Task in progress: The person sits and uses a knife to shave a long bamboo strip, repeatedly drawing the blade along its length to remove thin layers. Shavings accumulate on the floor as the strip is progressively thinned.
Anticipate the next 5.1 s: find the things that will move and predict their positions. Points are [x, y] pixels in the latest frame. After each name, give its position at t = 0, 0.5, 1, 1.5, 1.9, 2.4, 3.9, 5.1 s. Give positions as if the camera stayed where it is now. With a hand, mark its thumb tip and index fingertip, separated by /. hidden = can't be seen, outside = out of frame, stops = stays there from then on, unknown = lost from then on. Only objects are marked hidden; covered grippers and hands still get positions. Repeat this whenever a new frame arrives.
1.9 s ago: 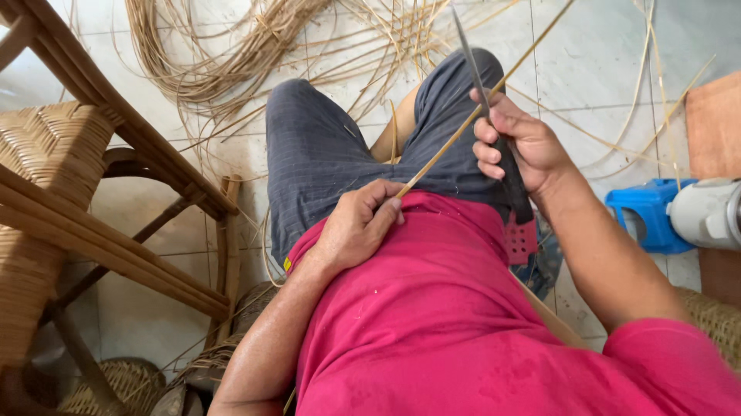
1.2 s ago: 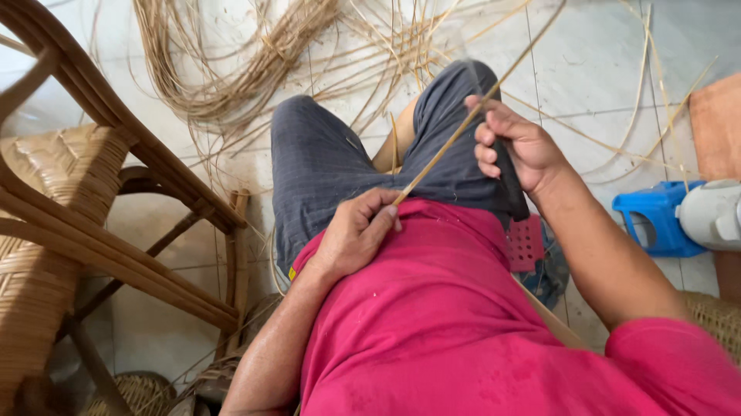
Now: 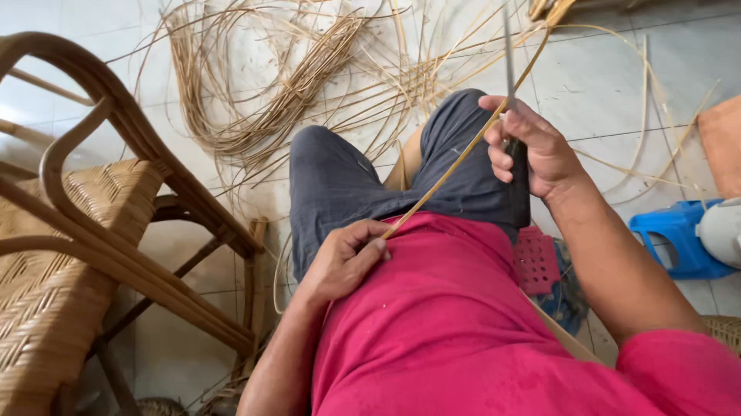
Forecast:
black-handled knife: [513, 121] [466, 109] [464, 132] [468, 149] [450, 162] [427, 220] [413, 213] [431, 209]
long thin bamboo strip: [452, 169] [414, 178] [421, 195] [428, 201] [427, 173] [440, 171] [430, 176] [411, 168]
left hand: [378, 242]/[394, 235] [404, 180]/[410, 153] [432, 154]/[417, 153] [333, 37]/[323, 54] [392, 224]/[405, 218] [399, 221]/[411, 219] [399, 225]/[405, 219] [387, 227]/[394, 218]
right hand: [499, 116]/[483, 99] [434, 130]/[431, 112] [439, 157]/[429, 134] [443, 172]/[434, 157] [443, 163]/[427, 151] [444, 215]/[412, 186] [433, 210]/[405, 184] [427, 204]/[405, 183]

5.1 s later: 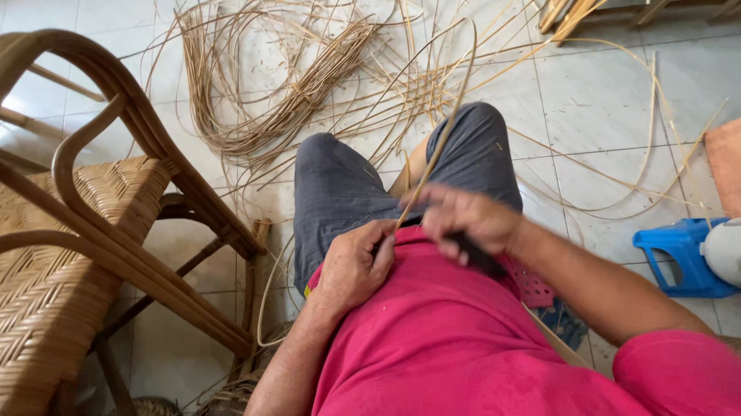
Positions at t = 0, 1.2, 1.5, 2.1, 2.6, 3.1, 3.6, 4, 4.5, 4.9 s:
black-handled knife: [440, 224] [473, 148] [425, 206] [412, 220] [406, 213] [479, 155] [438, 201] [458, 206] [419, 225] [430, 222]
long thin bamboo strip: [421, 183] [427, 185] [435, 177] [428, 185] [422, 185] [418, 187] [432, 182] [427, 184] [446, 192] [445, 196]
left hand: [395, 240]/[404, 231] [377, 259]/[387, 240] [418, 222]/[429, 195] [412, 214]/[416, 223] [399, 217]/[398, 227] [380, 238]/[385, 240] [399, 230]/[413, 224] [398, 226]/[412, 222] [403, 229]/[411, 227] [404, 230]/[412, 228]
right hand: [437, 219]/[415, 197] [478, 157]/[463, 136] [431, 214]/[418, 188] [417, 233]/[402, 203] [405, 229]/[396, 200] [474, 172]/[476, 158] [415, 209]/[432, 205] [444, 192]/[422, 183] [435, 218]/[414, 196] [447, 215]/[421, 189]

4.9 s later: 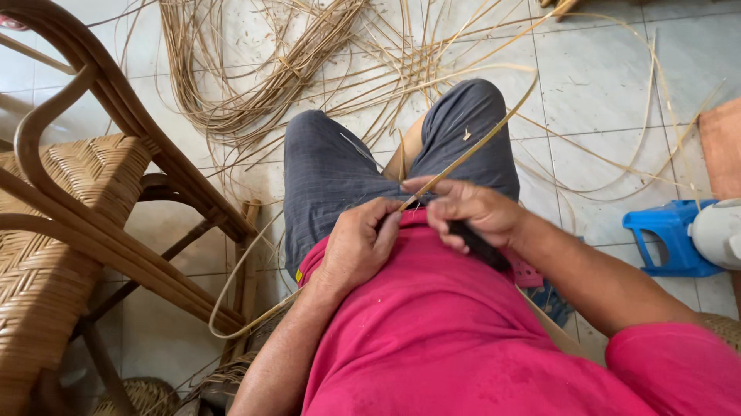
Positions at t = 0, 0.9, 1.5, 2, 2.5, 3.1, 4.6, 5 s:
black-handled knife: [424, 203] [483, 158] [444, 215] [473, 134] [449, 214] [469, 192] [441, 199] [395, 209]
long thin bamboo strip: [440, 176] [434, 174] [429, 182] [418, 193] [442, 175] [433, 192] [398, 205] [375, 194]
left hand: [397, 212]/[406, 209] [395, 221]/[404, 216] [378, 228]/[391, 228] [355, 255]/[358, 239] [413, 207]/[425, 212] [395, 230]/[409, 230] [355, 259]/[364, 239] [371, 218]/[378, 207]
right hand: [442, 196]/[415, 169] [475, 150]/[451, 129] [441, 196]/[417, 173] [478, 145]/[456, 128] [447, 202]/[423, 174] [456, 180]/[426, 147] [436, 191]/[415, 172] [391, 214]/[371, 187]

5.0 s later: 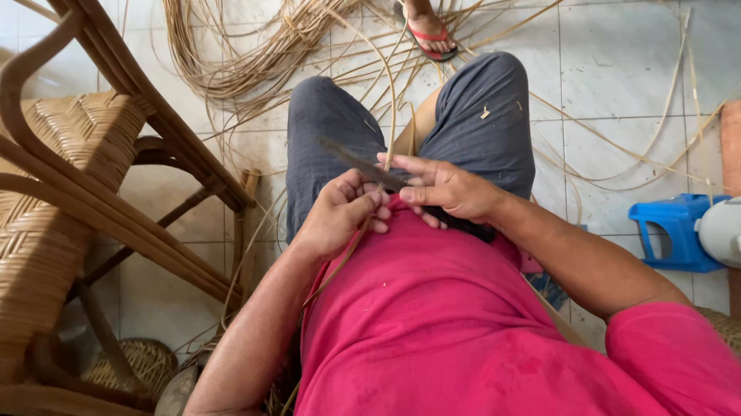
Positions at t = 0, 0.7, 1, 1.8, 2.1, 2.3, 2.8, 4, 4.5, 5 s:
black-handled knife: [405, 188] [380, 200] [378, 203] [415, 161] [418, 136] [415, 138] [426, 139] [517, 104] [545, 110] [527, 110]
long thin bamboo strip: [386, 171] [375, 173] [374, 173] [398, 177] [400, 181] [401, 178] [411, 173] [440, 173] [463, 163] [470, 164]
left hand: [379, 196]/[387, 185] [365, 207]/[378, 196] [368, 205]/[380, 192] [382, 212]/[394, 219] [385, 210]/[392, 219] [385, 208]/[394, 216] [387, 206]/[405, 206] [362, 239]/[390, 233] [375, 231]/[405, 228] [421, 215]/[433, 208]
right hand: [402, 193]/[382, 163] [391, 210]/[367, 167] [383, 216]/[370, 165] [405, 186]/[389, 175] [402, 168]/[398, 161] [400, 167]/[399, 161] [431, 158]/[403, 137] [525, 122]/[488, 89] [551, 129]/[516, 93] [519, 136]/[486, 101]

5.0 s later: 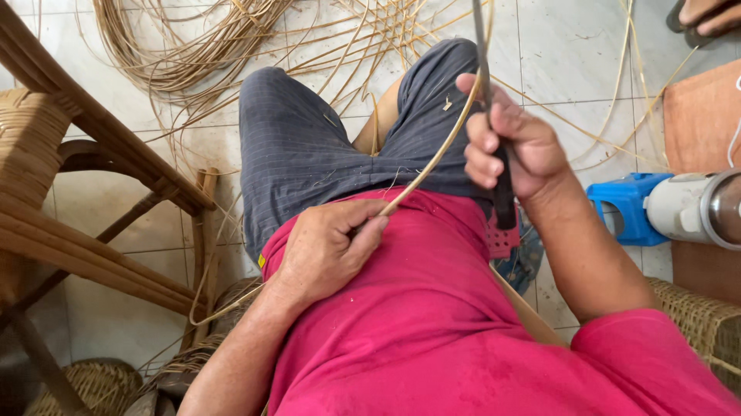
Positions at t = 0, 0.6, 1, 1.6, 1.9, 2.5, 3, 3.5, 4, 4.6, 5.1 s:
black-handled knife: [487, 104] [475, 170] [486, 151] [475, 146] [467, 122] [471, 119] [416, 187] [441, 157] [402, 172] [378, 174] [368, 170]
long thin bamboo strip: [433, 162] [422, 170] [407, 170] [448, 137] [446, 139] [437, 153] [418, 155] [417, 154] [411, 137] [390, 133] [380, 140]
left hand: [385, 218]/[397, 210] [361, 233]/[380, 220] [304, 245]/[319, 238] [425, 186]/[437, 182] [409, 196]/[418, 214] [381, 201]/[387, 185] [398, 218]/[422, 199] [348, 231]/[366, 213] [386, 178]/[410, 151] [368, 179]/[377, 185] [370, 173]/[379, 182]
right hand: [480, 131]/[446, 94] [467, 152]/[432, 121] [479, 144]/[454, 104] [471, 133]/[454, 96] [467, 141]/[446, 103] [470, 136]/[448, 100] [423, 197]/[393, 169] [437, 167]/[410, 140] [394, 173]/[384, 154] [375, 183]/[361, 159] [369, 187]/[355, 161]

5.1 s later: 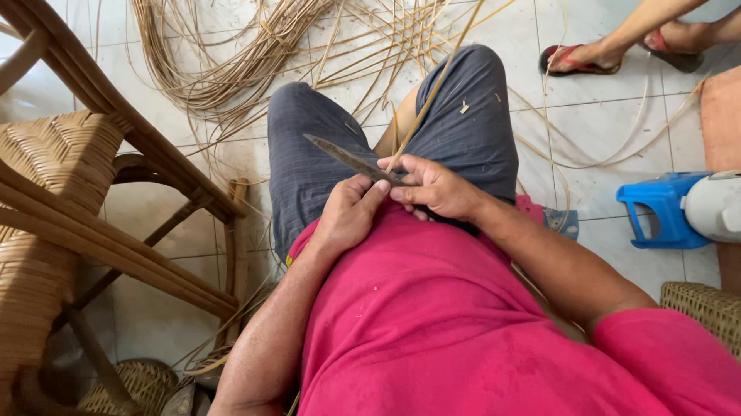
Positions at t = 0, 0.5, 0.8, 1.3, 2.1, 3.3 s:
black-handled knife: [391, 178] [404, 150] [409, 167] [417, 163] stops
long thin bamboo strip: [403, 148] [390, 171] [371, 166] [352, 161] stops
left hand: [394, 180]/[402, 189] [368, 200]/[374, 209] [361, 194]/[371, 196] [358, 198]/[362, 183] stops
right hand: [393, 194]/[379, 170] [405, 169]/[404, 165] [401, 182]/[398, 166] [407, 170]/[400, 157] stops

